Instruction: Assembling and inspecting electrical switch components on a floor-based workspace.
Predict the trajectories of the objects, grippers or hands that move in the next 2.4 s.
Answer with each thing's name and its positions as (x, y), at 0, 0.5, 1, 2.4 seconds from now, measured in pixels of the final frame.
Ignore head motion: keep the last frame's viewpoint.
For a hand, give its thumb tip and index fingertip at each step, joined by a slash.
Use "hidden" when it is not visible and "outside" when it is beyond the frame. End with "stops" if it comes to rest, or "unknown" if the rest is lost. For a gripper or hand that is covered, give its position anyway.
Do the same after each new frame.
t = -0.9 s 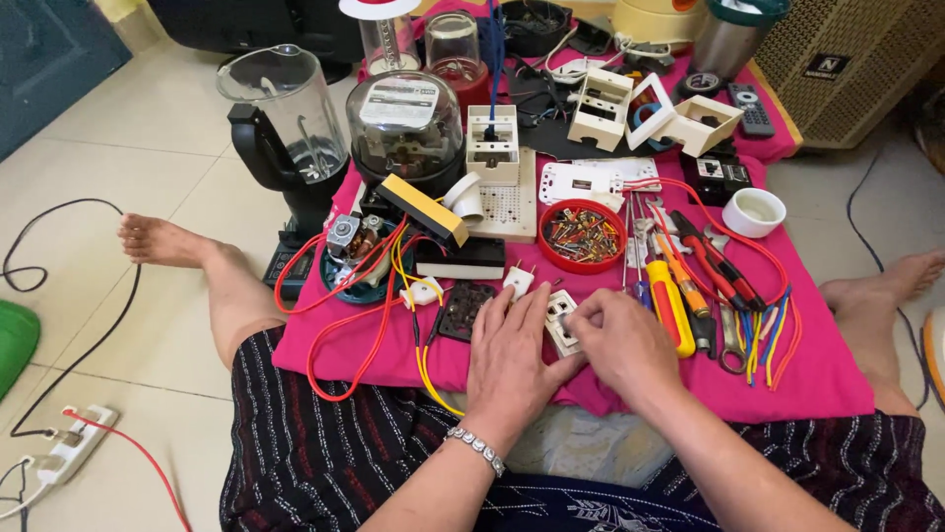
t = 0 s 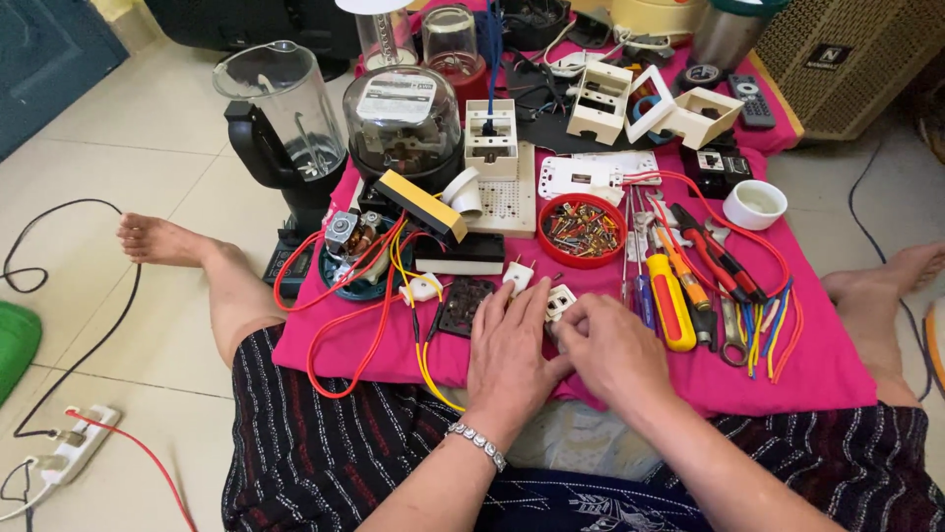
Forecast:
right hand: (561, 330)/(565, 334) (582, 314)/(586, 317) (568, 328)/(571, 331) (576, 325)/(578, 329)

